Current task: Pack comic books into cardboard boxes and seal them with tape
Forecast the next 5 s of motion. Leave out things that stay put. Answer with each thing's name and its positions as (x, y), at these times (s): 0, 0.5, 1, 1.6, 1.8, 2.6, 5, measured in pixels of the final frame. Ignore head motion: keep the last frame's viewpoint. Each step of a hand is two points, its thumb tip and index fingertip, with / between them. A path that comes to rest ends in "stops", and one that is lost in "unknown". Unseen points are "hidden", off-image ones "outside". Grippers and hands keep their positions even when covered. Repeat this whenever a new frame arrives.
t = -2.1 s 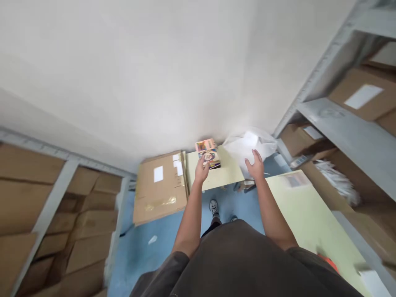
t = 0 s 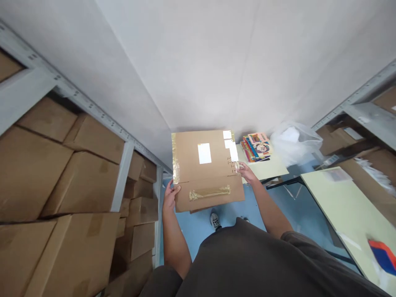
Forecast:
brown cardboard box with white labels and old tape: (207, 168) (303, 164) (382, 185) outside outside outside outside
left hand: (181, 186)/(176, 180) (258, 163)/(252, 154) (353, 162)/(347, 158) outside outside (379, 155)/(365, 153) unknown
right hand: (236, 170)/(236, 165) (334, 184)/(333, 177) outside outside outside outside outside

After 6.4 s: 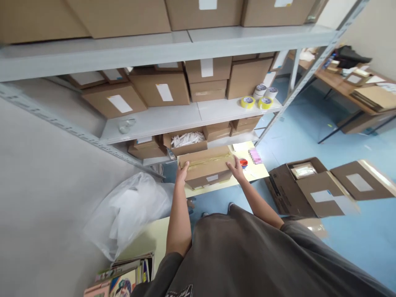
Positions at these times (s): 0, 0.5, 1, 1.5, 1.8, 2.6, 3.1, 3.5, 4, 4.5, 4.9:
brown cardboard box with white labels and old tape: (209, 167) (207, 165) (212, 163) (216, 163) (229, 161) (225, 165) (222, 168) (221, 170) (224, 172) (226, 173) (227, 173)
orange and blue tape dispenser: (243, 163) (243, 163) (239, 162) (244, 152) (258, 141) (261, 148) (252, 152) (251, 150) (228, 161) stops
left hand: (189, 161)/(185, 160) (190, 163)/(186, 162) (192, 164)/(189, 164) (198, 164)/(193, 165) (210, 158)/(204, 157) (208, 159)/(203, 157) (204, 163)/(201, 161) (204, 165)/(200, 162) (206, 165)/(198, 163) (221, 168)/(214, 159) (207, 160)/(208, 162)
right hand: (228, 163)/(233, 154) (240, 162)/(239, 156) (241, 166)/(240, 162) (245, 156)/(245, 153) (258, 144)/(257, 141) (261, 148)/(260, 149) (251, 151)/(254, 155) (252, 148)/(252, 154) (226, 161)/(233, 162) stops

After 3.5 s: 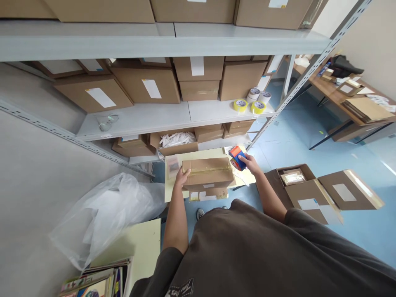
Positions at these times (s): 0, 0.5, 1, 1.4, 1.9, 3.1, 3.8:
brown cardboard box with white labels and old tape: (208, 176) (210, 177) (210, 180) (211, 181) (211, 181) (216, 177) (221, 173)
orange and blue tape dispenser: (238, 158) (214, 167) (214, 167) (213, 168) (212, 167) (219, 166) (252, 167)
left hand: (191, 169)/(187, 165) (193, 169)/(184, 167) (207, 175)/(200, 164) (193, 165)/(194, 167) (178, 168)/(179, 169) (194, 169)/(193, 168) (193, 168)/(191, 168)
right hand: (238, 156)/(240, 161) (212, 167)/(220, 168) (212, 167)/(220, 168) (210, 169)/(219, 169) (207, 169)/(217, 167) (215, 169)/(223, 166) (249, 168)/(254, 164)

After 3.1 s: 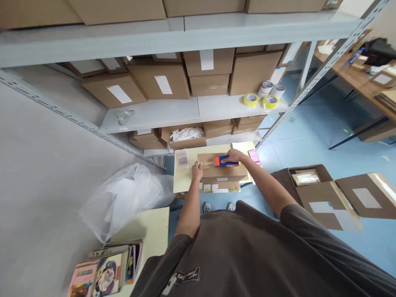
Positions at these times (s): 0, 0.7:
orange and blue tape dispenser: (225, 161) (259, 164)
right hand: (221, 164)/(229, 161) (256, 165)/(262, 161)

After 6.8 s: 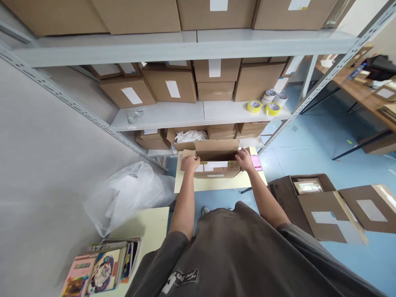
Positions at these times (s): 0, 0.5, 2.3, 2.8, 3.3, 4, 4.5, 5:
small pale pink booklet in clear wrap: (183, 159) (183, 159) (183, 159) (182, 158) (180, 158) (160, 149) (207, 148) (219, 159)
left hand: (199, 158)/(199, 162) (201, 182)/(200, 167) (187, 170)/(185, 161) unknown

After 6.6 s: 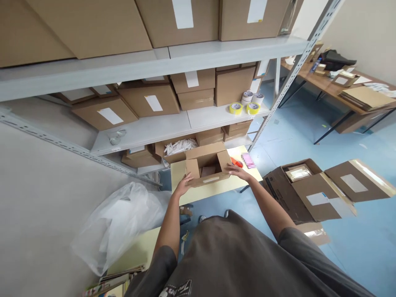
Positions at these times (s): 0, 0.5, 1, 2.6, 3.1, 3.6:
brown cardboard box with white labels and old tape: (208, 165) (203, 168) (203, 170) (199, 169) (199, 170) (205, 167)
orange and blue tape dispenser: (236, 163) (236, 163) (236, 163) (236, 163) (236, 156) (236, 150)
left hand: (193, 182)/(195, 178) (189, 173)/(176, 164) (184, 161)/(185, 162) (187, 166)/(181, 168) (188, 167)/(182, 168) (191, 166)/(185, 166)
right hand: (228, 174)/(225, 170) (222, 167)/(227, 161) (222, 167)/(224, 162) (239, 160)/(241, 152) unknown

